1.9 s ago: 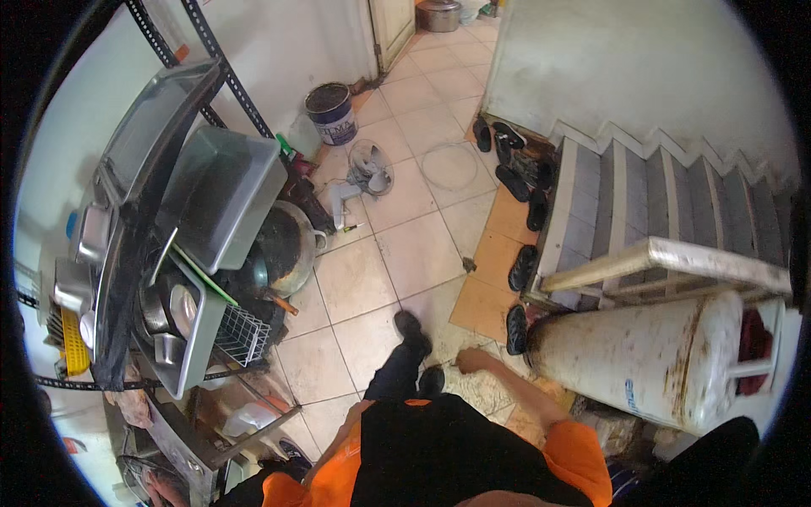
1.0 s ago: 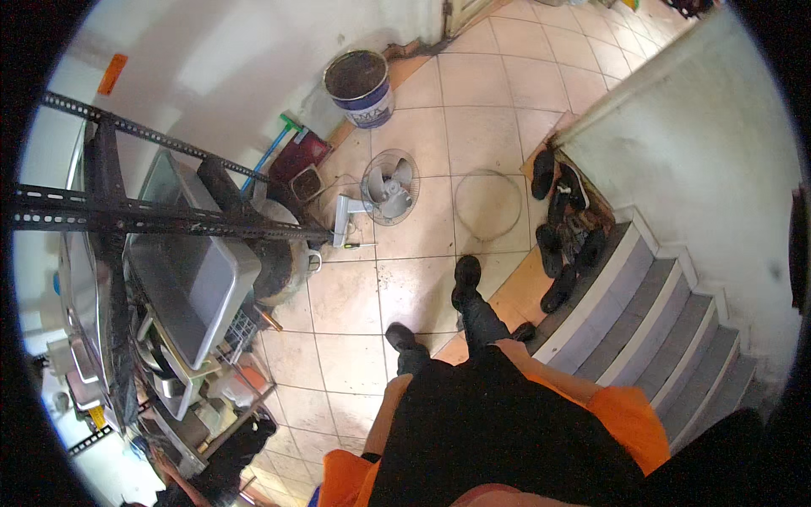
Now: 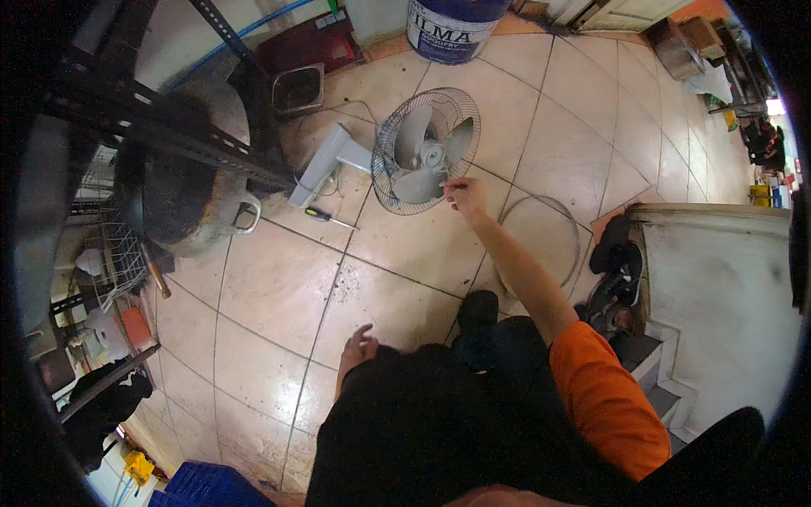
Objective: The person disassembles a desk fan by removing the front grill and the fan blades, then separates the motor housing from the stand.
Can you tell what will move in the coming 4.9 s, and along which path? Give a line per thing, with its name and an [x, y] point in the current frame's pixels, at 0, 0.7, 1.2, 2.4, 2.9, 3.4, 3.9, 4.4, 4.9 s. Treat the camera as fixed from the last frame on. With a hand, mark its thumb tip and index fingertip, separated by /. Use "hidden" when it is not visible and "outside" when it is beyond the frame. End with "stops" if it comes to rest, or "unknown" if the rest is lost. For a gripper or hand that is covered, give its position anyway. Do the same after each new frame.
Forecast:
grey desk fan with wire guard: [416, 155] [421, 151] [420, 149] [421, 149] [421, 150] [422, 157] [435, 189] [443, 220] [448, 230]
left hand: [374, 348]/[370, 331] [383, 297]/[372, 277] [367, 299]/[355, 278] [389, 305]/[375, 283] [386, 305]/[374, 283] [388, 304]/[375, 281] [415, 194]/[392, 168] [411, 238]/[421, 188] [434, 259]/[430, 217]
right hand: [446, 188]/[446, 189] [437, 152]/[442, 151] [441, 146]/[443, 149] [440, 146]/[446, 147] [449, 148]/[456, 132] [432, 169]/[444, 138] [439, 190]/[468, 172] [461, 231]/[460, 194] [459, 225]/[467, 212]

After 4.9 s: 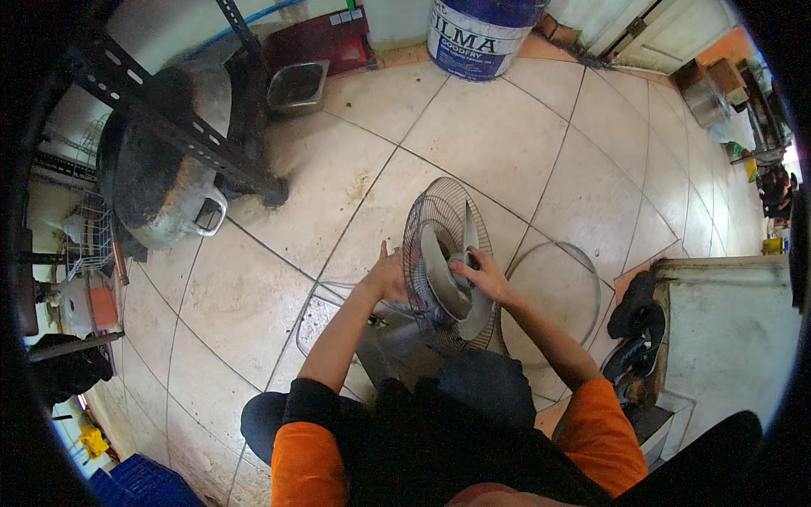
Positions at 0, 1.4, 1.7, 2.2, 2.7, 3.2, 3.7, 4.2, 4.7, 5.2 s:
grey desk fan with wire guard: [437, 271] [445, 275] [444, 277] [453, 282] [459, 283] [465, 288] [458, 269] [447, 261] [428, 269] [429, 270]
left hand: [418, 306]/[419, 255] [423, 314]/[431, 251] [423, 305]/[432, 247] [419, 310]/[434, 249] [434, 305]/[449, 252] [441, 317]/[445, 259] [424, 287]/[419, 236] [424, 230]/[419, 192] [411, 246]/[439, 207] [430, 227]/[425, 196]
right hand: [452, 266]/[466, 253] [448, 281]/[471, 254] [456, 291]/[471, 264] [462, 287]/[479, 261] [468, 289]/[481, 263] [483, 297]/[485, 268] [470, 264]/[485, 242] [457, 268]/[469, 231] [446, 290]/[436, 261] [463, 288]/[482, 251]

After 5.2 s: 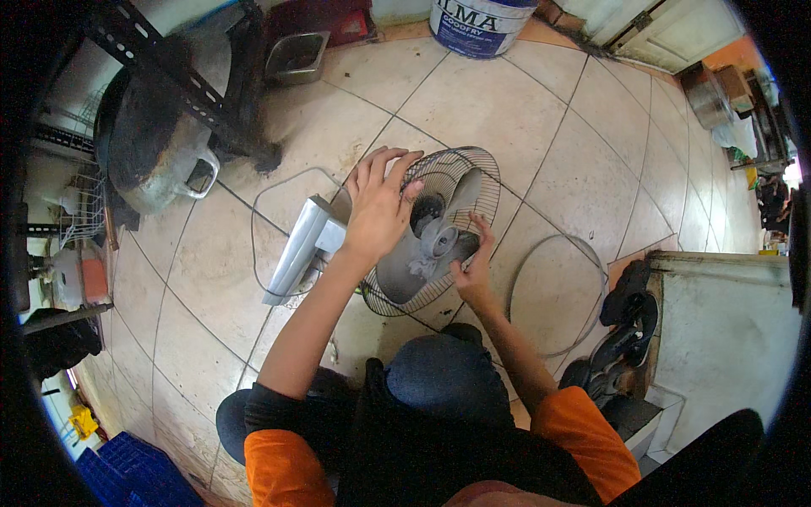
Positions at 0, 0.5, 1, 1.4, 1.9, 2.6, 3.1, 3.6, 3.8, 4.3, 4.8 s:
grey desk fan with wire guard: [418, 233] [415, 231] [418, 229] [416, 225] [415, 226] [406, 219] [403, 224] [412, 230] [413, 231] [411, 227] [404, 227]
left hand: [420, 186]/[417, 154] [435, 233]/[435, 216] [407, 215]/[428, 189] [414, 212]/[427, 187] [404, 184]/[426, 169] [415, 189]/[424, 167] [392, 185]/[411, 171] [419, 207]/[432, 186] [427, 213]/[433, 186] [419, 216]/[421, 189] [412, 201]/[422, 182]
right hand: [453, 257]/[474, 220] [423, 247]/[457, 219] [426, 253]/[447, 216] [415, 242]/[444, 212] [428, 252]/[438, 210] [421, 239]/[431, 194] [415, 247]/[427, 206] [430, 250]/[448, 209] [435, 252]/[444, 208] [415, 237]/[440, 203] [418, 244]/[429, 202]

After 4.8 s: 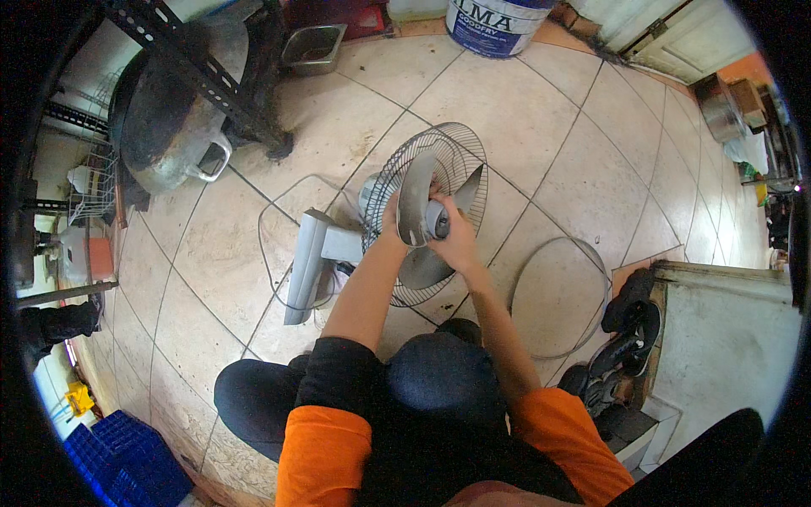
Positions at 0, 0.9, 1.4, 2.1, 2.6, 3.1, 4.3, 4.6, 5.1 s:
grey desk fan with wire guard: [412, 219] [405, 213] [406, 223] [427, 226] [423, 237] [439, 229] [424, 240] [424, 241] [420, 257]
left hand: [421, 194]/[432, 176] [416, 199]/[416, 167] [426, 215]/[433, 185] [408, 232]/[431, 206] [397, 233]/[424, 202] [411, 206]/[439, 191] [402, 252]/[421, 205] [413, 202]/[412, 197] [405, 219]/[402, 214]
right hand: [424, 237]/[437, 196] [423, 199]/[424, 205] [420, 223]/[429, 219] [447, 250]/[452, 208] [443, 269]/[439, 228] [455, 255]/[483, 200] [430, 236]/[456, 219] [432, 243]/[454, 220] [430, 281]/[445, 240]

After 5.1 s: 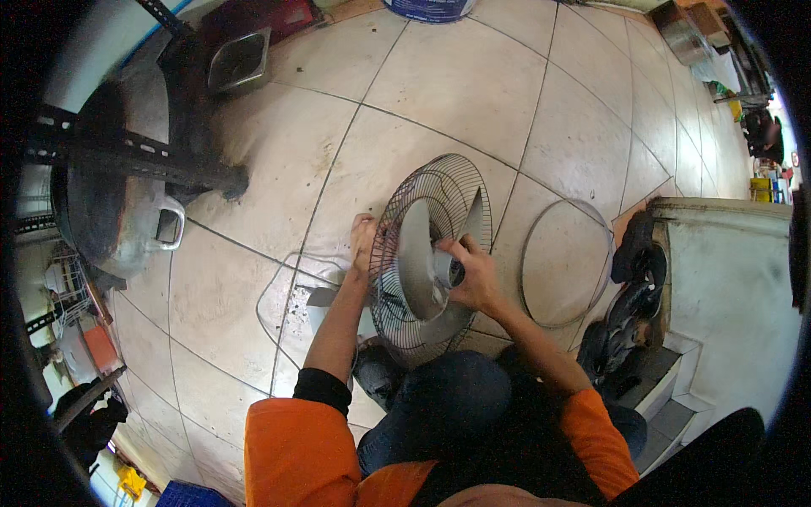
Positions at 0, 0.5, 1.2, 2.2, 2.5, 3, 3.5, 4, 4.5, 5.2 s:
grey desk fan with wire guard: [418, 264] [403, 265] [392, 286] [416, 291] [385, 254] [377, 262] [386, 245] [388, 245] stops
left hand: [391, 225]/[385, 220] [375, 240]/[372, 231] [369, 242]/[368, 236] [389, 250]/[385, 249] [344, 224]/[341, 218] [330, 283]/[304, 234] [352, 220]/[352, 203] [363, 214]/[365, 203] [363, 216]/[357, 203] [356, 217]/[352, 203]
right hand: [436, 288]/[442, 242] [434, 299]/[428, 254] [403, 299]/[420, 256] [426, 318]/[442, 279] [401, 283]/[417, 220] [443, 249]/[445, 229] [420, 257]/[436, 213] [448, 240]/[423, 225] [474, 240]/[445, 235] [436, 245]/[425, 208]

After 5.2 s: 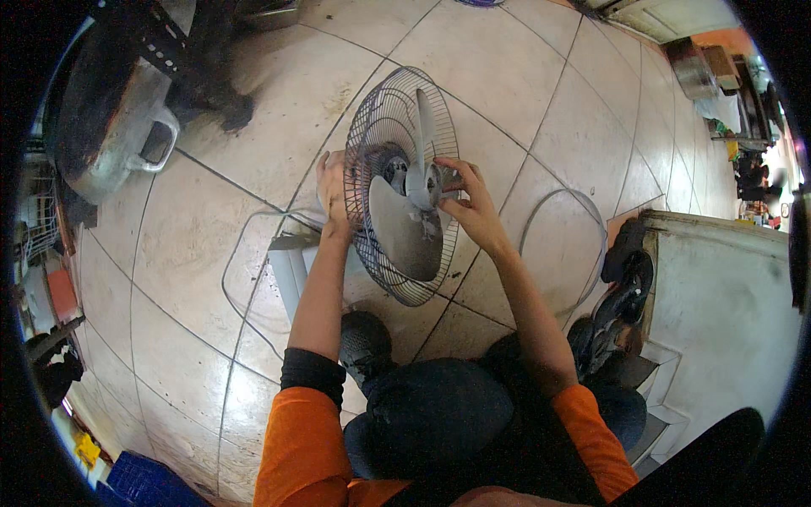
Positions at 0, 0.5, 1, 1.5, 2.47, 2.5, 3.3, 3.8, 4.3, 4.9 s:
left hand: [362, 166]/[359, 153] [361, 160]/[360, 150] [355, 164]/[352, 154] [353, 162]/[351, 153] [354, 158]/[360, 156] [354, 158]/[359, 156] [350, 163]/[359, 162] [353, 157]/[363, 155] [357, 167]/[360, 156] [379, 170]/[372, 149]
right hand: [446, 202]/[441, 162] [475, 207]/[466, 203] [478, 196]/[469, 182] [464, 202]/[456, 184] [427, 222]/[433, 158] [425, 224]/[430, 160] [414, 210]/[426, 155] [414, 187]/[444, 170] [420, 194]/[415, 167] [417, 215]/[406, 211]

